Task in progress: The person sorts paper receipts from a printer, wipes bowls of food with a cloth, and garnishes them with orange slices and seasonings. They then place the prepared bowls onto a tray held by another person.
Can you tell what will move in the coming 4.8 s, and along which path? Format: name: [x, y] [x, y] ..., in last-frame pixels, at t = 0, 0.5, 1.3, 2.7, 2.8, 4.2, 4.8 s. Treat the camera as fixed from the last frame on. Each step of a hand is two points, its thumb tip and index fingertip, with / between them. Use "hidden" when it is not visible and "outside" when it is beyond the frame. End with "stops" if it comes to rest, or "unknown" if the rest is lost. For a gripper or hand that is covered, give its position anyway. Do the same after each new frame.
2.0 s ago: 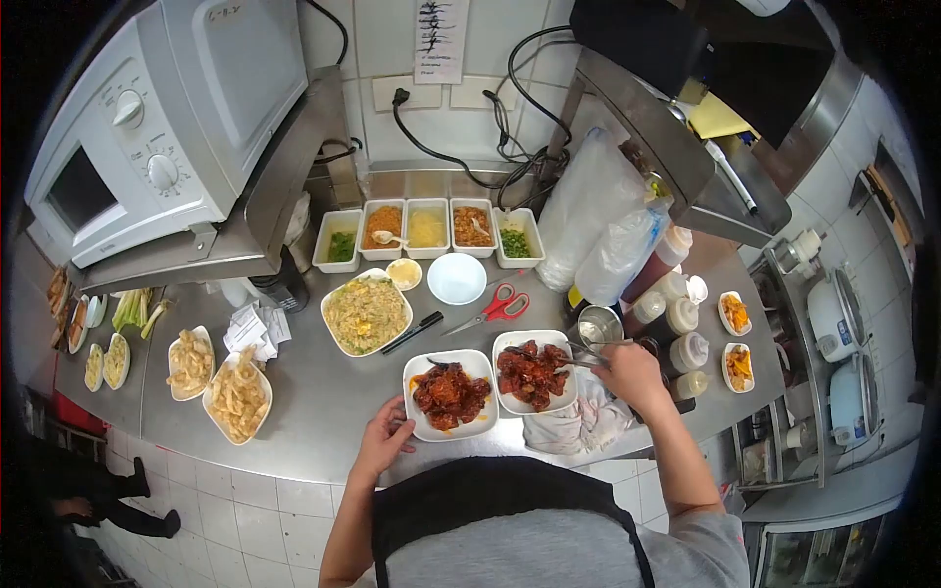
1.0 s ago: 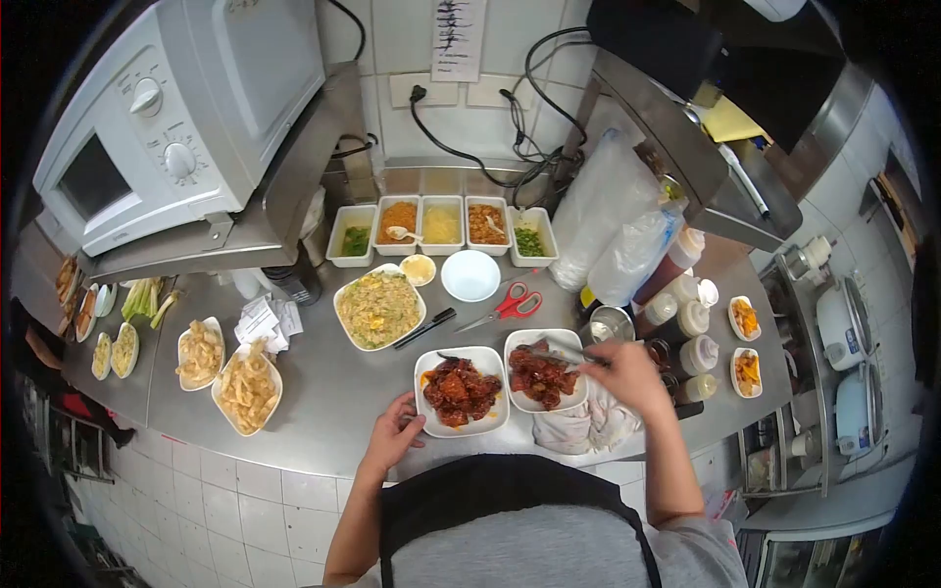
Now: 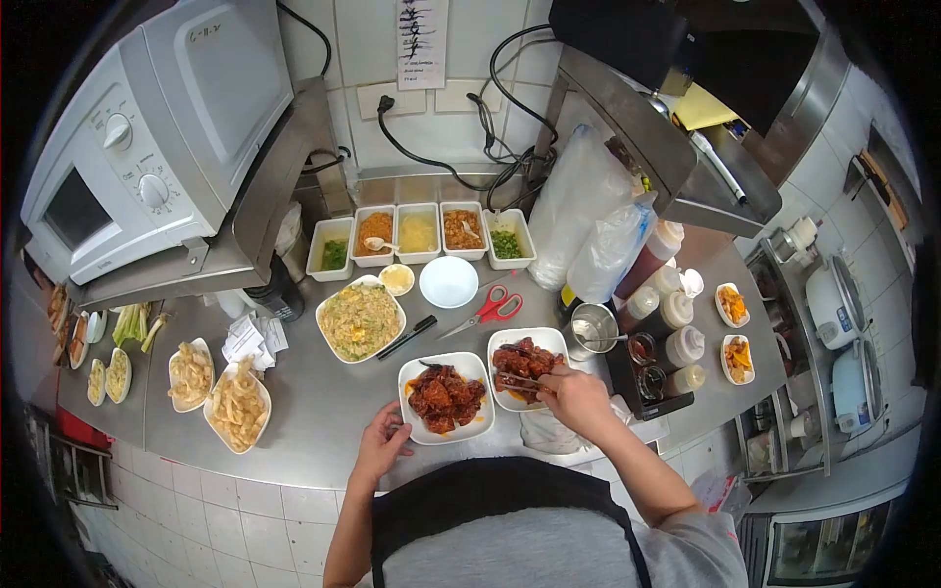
metal tongs: [525, 384] [599, 332] stops
white bowl of glazed meat with a dried chili: [445, 397] [445, 396] [407, 431] [411, 432] [410, 432] [352, 407] [350, 407]
white wiping cloth: [565, 429] [565, 429] [547, 455] [442, 426] [435, 426] [514, 431] [582, 436]
left hand: [410, 428]/[403, 404] [413, 431]/[404, 405] [358, 416]/[362, 405] [357, 414]/[365, 404] [356, 415]/[364, 405] [320, 437]/[294, 414] [500, 395]/[498, 377]
right hand: [547, 397]/[552, 389] [612, 346]/[623, 339] [491, 437]/[495, 435] [400, 390]/[394, 386] [395, 391]/[390, 388] [436, 437]/[434, 426] [611, 418]/[606, 410]

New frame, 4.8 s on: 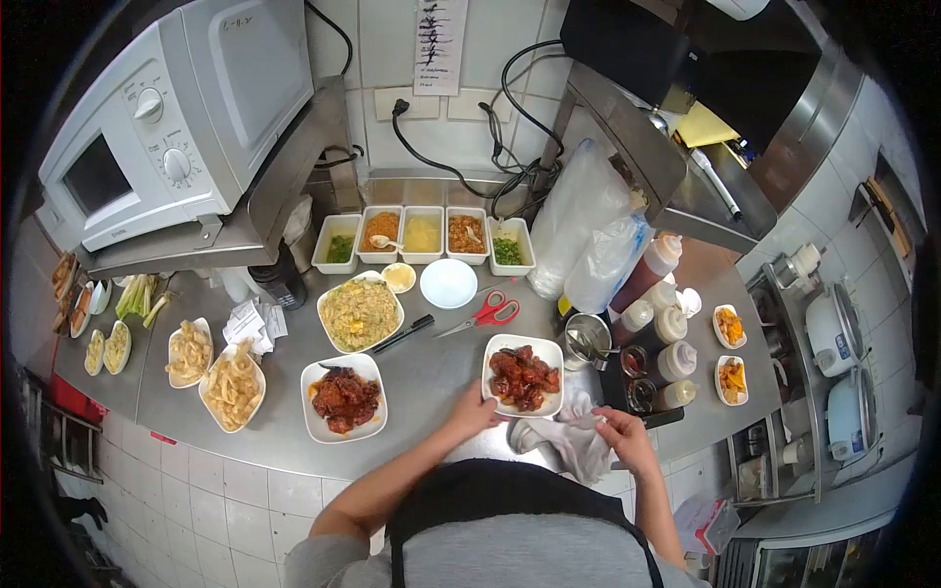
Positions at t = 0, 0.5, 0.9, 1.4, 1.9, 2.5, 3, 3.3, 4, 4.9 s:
white bowl of glazed meat: [522, 376] [481, 388] [466, 406] [467, 411] [466, 411] [465, 411] [466, 410] [465, 410] [466, 410] [469, 383]
white wiping cloth: [566, 438] [570, 424] [558, 407] [559, 404] [559, 403] [564, 408] [558, 425] [555, 427] [569, 416] [527, 413]
left hand: [490, 396]/[490, 379] [438, 379]/[437, 379] [426, 380]/[427, 372] [418, 398]/[426, 385] [417, 400]/[429, 382] [417, 400]/[428, 381] [418, 399]/[428, 380] [418, 400]/[427, 382] [419, 403]/[431, 388] [477, 409]/[459, 376]
right hand: [598, 425]/[594, 418] [611, 403]/[602, 403] [562, 373]/[555, 360] [505, 365]/[472, 369] [486, 368]/[462, 377] [493, 371]/[470, 378] [513, 391]/[496, 384] [520, 411]/[505, 401] [519, 428]/[515, 420] [551, 398]/[530, 366]

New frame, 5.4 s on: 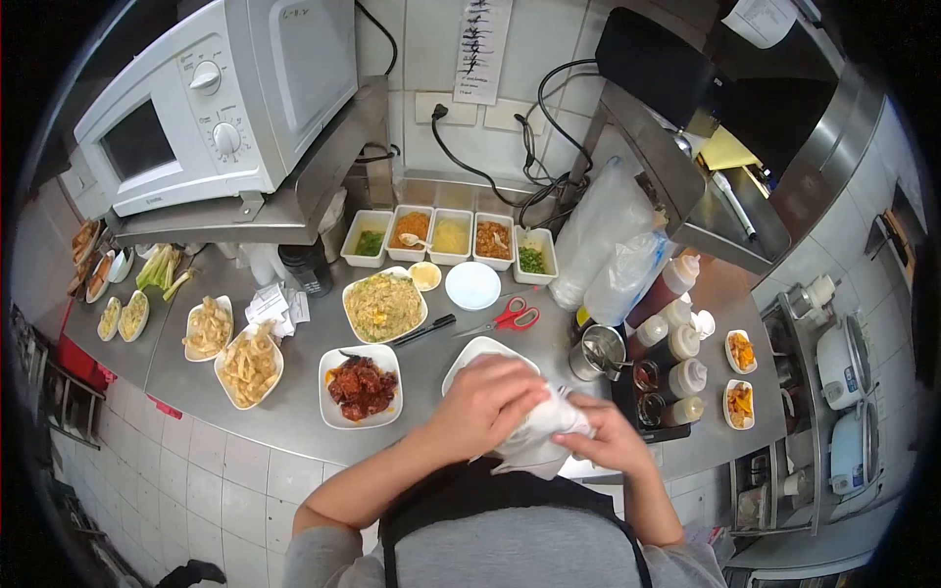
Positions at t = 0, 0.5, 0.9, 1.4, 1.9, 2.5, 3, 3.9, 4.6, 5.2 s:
white bowl of glazed meat: [488, 375] [488, 375] [490, 381] [492, 379] [500, 374] [470, 369] stops
white wiping cloth: [541, 432] [584, 432] [574, 437] [566, 432] [578, 419] [549, 416] stops
left hand: [541, 398]/[538, 386] [442, 364]/[438, 366] [448, 384]/[453, 389] [454, 394]/[462, 393] [489, 418]/[492, 405] [443, 405]/[444, 391] [403, 443]/[408, 435] [392, 441]/[398, 439] stops
right hand: [562, 442]/[562, 421] [584, 412]/[586, 398] [545, 392]/[534, 381] [547, 402]/[535, 393] [521, 430]/[510, 415] [519, 368]/[523, 334] [422, 244]/[426, 241] [424, 238]/[425, 239] [426, 236]/[425, 238] [437, 234]/[434, 239]

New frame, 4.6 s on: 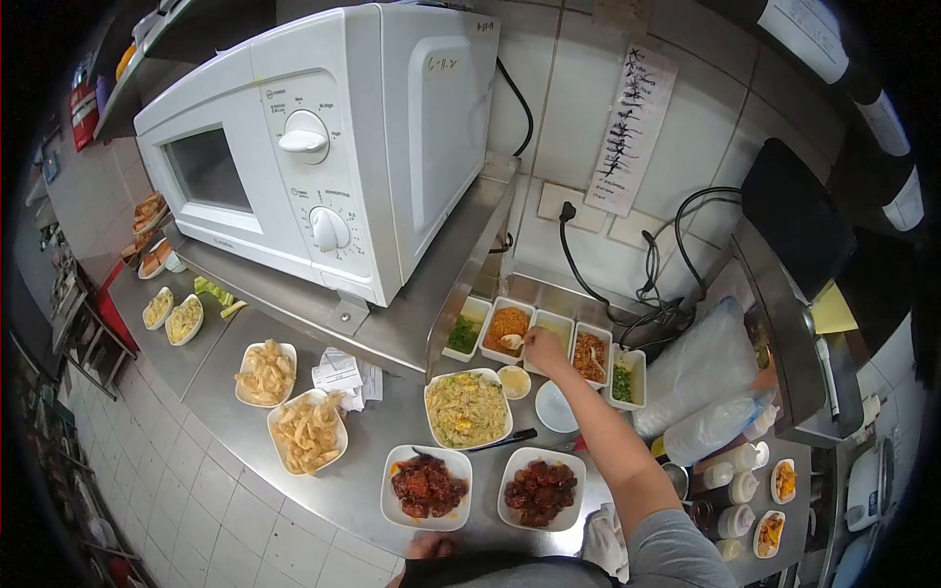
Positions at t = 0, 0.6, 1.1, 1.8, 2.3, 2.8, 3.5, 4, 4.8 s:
small white plastic spoon: [516, 341] [522, 338] [562, 459] [579, 479] [447, 482] [435, 478] [509, 345] [503, 356] [488, 424]
left hand: [448, 543]/[453, 542] [446, 542]/[454, 543] [450, 541]/[456, 543] [451, 543]/[459, 543] [451, 545]/[458, 545] [450, 548]/[458, 542] [449, 541]/[455, 539] [451, 544]/[455, 542] [396, 532]/[403, 527]
right hand: [525, 343]/[523, 343] [536, 342]/[532, 345] [582, 473]/[576, 471] [596, 498]/[592, 493] [473, 504]/[468, 495] [463, 499]/[454, 489] [520, 355]/[520, 350] [518, 367]/[513, 368] [498, 449]/[496, 440]

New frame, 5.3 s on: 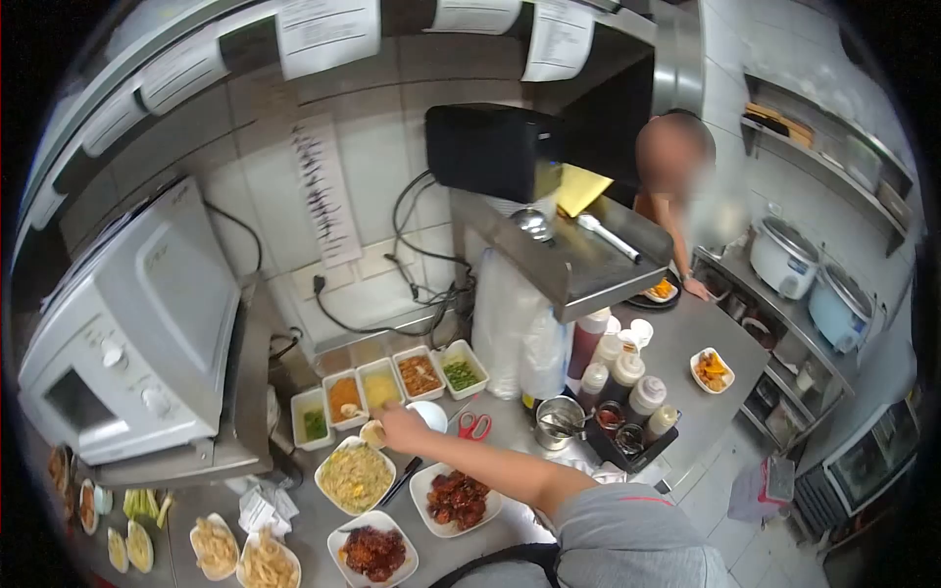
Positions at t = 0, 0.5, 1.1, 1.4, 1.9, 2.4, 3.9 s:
white bowl of glazed meat with a dried chili: [372, 551] [372, 551] [375, 570] [387, 539] [470, 496] [488, 494] [723, 392]
white bowl of glazed meat: [456, 498] [456, 498] [461, 501] [542, 478] [741, 399] [716, 409] [751, 325]

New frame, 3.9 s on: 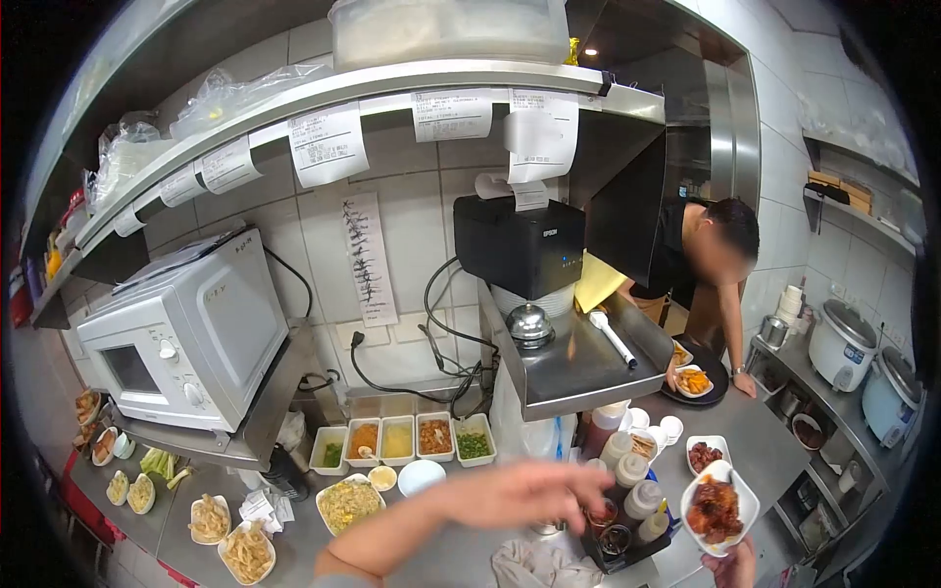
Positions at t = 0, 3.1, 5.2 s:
white bowl of glazed meat with a dried chili: [718, 509] [721, 369] [721, 369]
large white bowl of pale fried strips: [247, 553] [423, 580] hidden
left hand: [570, 506]/[606, 475] outside unknown
right hand: [730, 542]/[720, 529] outside/[431, 571] unknown

